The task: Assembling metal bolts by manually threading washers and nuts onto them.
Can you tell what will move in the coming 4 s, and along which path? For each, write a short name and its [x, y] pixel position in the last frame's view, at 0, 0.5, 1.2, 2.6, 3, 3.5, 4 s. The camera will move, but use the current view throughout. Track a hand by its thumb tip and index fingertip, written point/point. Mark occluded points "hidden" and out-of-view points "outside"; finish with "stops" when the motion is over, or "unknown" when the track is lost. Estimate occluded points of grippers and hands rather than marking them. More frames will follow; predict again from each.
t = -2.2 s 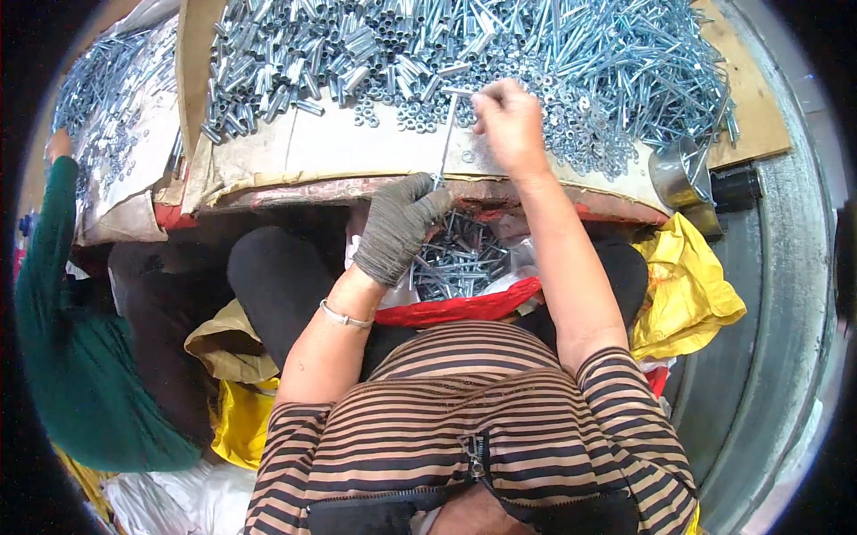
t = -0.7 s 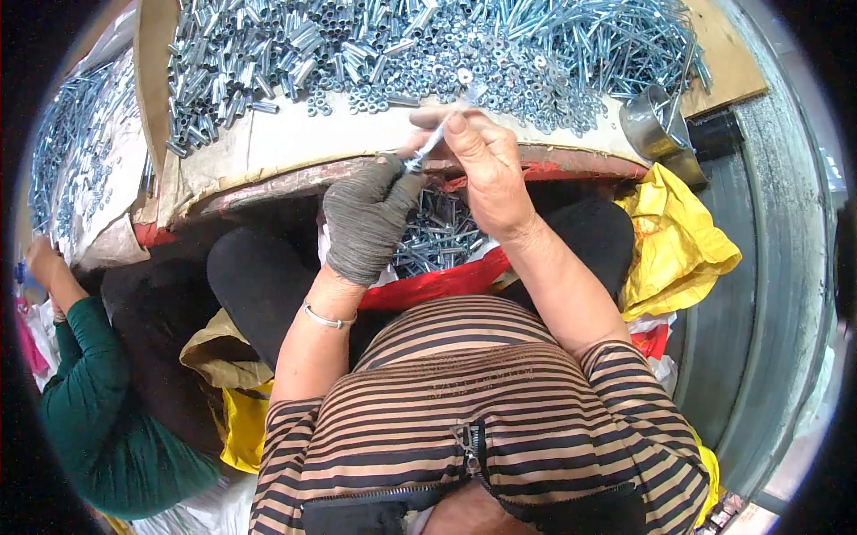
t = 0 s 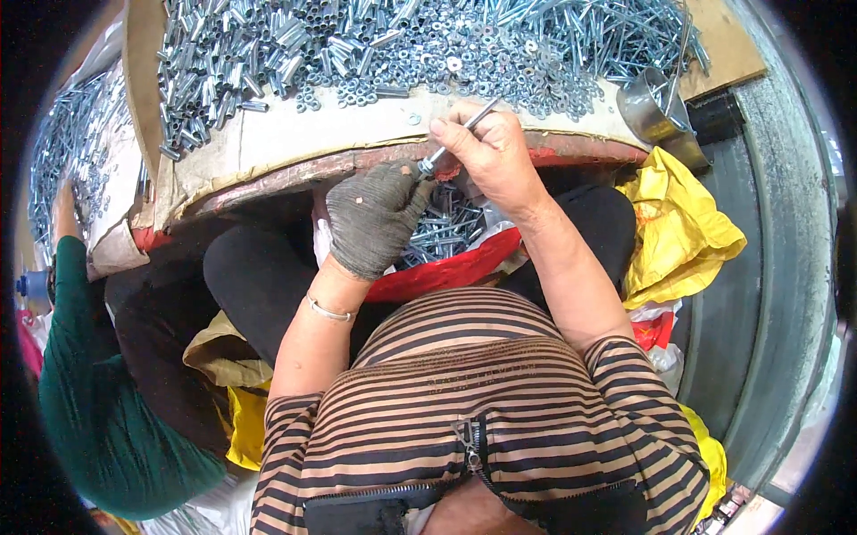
long steel bolt: [454, 139] [440, 198] hidden hidden hidden hidden hidden
long steel bolt: hidden hidden hidden [381, 149] [362, 144] stops
handful of metal sleeves: hidden hidden [368, 152] [345, 179] hidden hidden hidden
left hand: [429, 185]/[419, 177] [430, 206]/[427, 194] [347, 130]/[366, 136] [328, 141]/[347, 139] [372, 149]/[391, 167] [394, 150]/[406, 171] [398, 147]/[404, 168]
right hand: [435, 128]/[436, 143] [435, 170]/[447, 172] [401, 54]/[407, 61] [431, 156]/[419, 153] [399, 170]/[414, 175] [487, 95]/[481, 85] [468, 95]/[471, 88]

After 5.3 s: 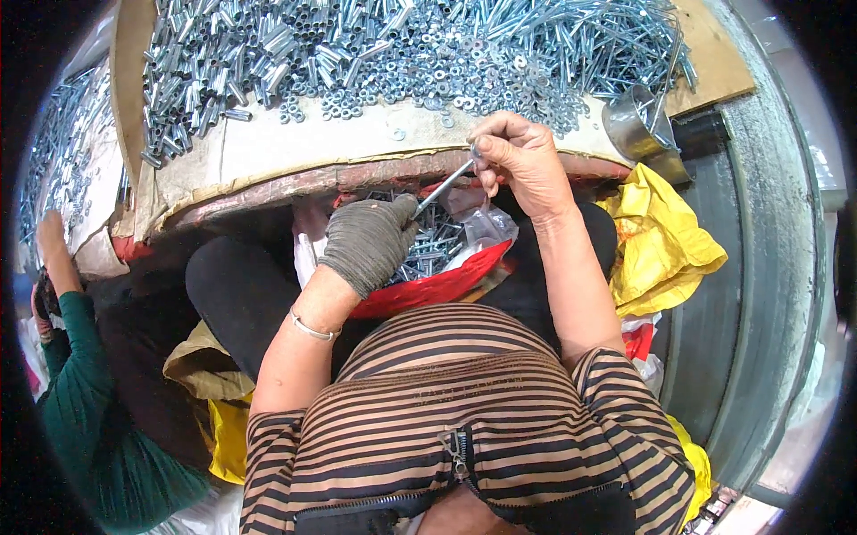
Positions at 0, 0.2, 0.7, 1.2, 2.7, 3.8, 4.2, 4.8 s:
long steel bolt: [442, 189] [437, 196] [415, 167] [395, 158] [389, 132] [445, 154] hidden hidden
small flat washer: [475, 152] [470, 165] [410, 188] [393, 183] [376, 172] hidden hidden hidden
left hand: [415, 227]/[403, 220] [410, 228]/[401, 220] [415, 213]/[408, 204] [406, 206]/[398, 212] [384, 187]/[372, 176] [415, 200]/[406, 193] [399, 199]/[407, 190] [372, 168]/[379, 162]
right hand: [479, 139]/[479, 141] [473, 155]/[474, 158] [448, 106]/[455, 85] [460, 98]/[465, 93] [435, 109]/[374, 129] [410, 171]/[422, 180] [437, 148]/[444, 145] outside

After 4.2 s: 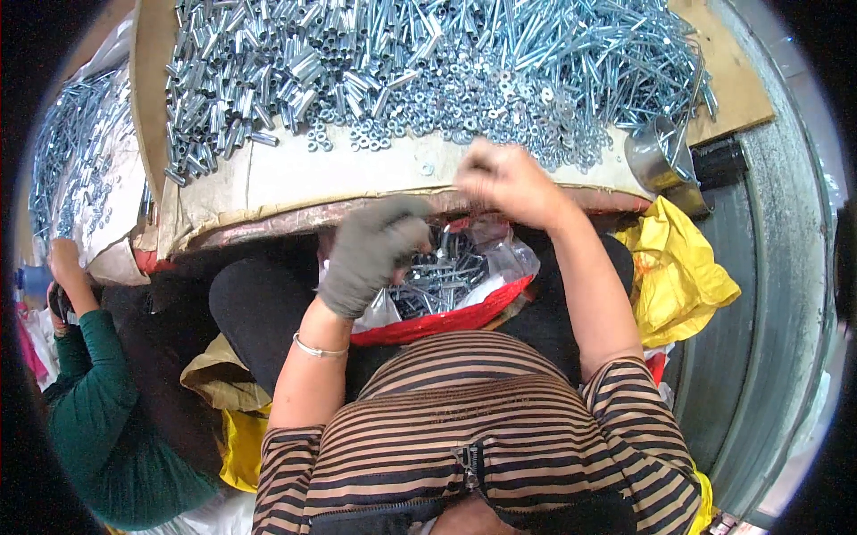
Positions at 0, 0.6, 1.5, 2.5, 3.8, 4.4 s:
long steel bolt: hidden hidden [493, 176] [432, 219] [399, 196] [456, 221]
left hand: [423, 234]/[430, 223] [396, 202]/[403, 195] [361, 186]/[377, 165] [446, 216]/[457, 243] [435, 224]/[436, 236] [432, 253]/[421, 246]
right hand: [461, 182]/[468, 178] [452, 5]/[473, 11] [589, 154]/[561, 152] [495, 215]/[496, 234] [460, 167]/[472, 156] [493, 182]/[493, 184]

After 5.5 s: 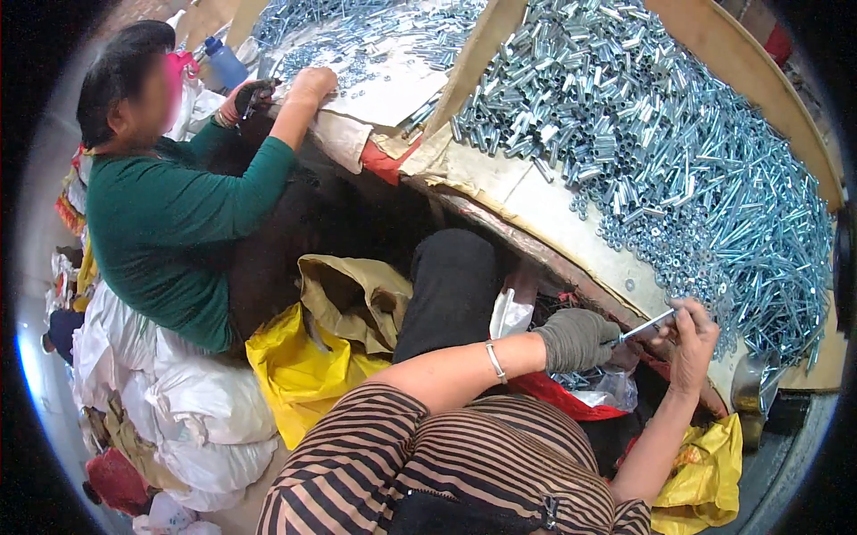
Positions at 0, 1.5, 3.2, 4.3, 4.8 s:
left hand: [611, 348]/[606, 341] [606, 337]/[600, 331] [600, 277]/[609, 284] [606, 307]/[603, 306] [601, 306]/[598, 311]
right hand: [682, 306]/[672, 303] [670, 318]/[652, 306] [647, 257]/[655, 245] [685, 171]/[689, 175] [699, 190]/[706, 197]

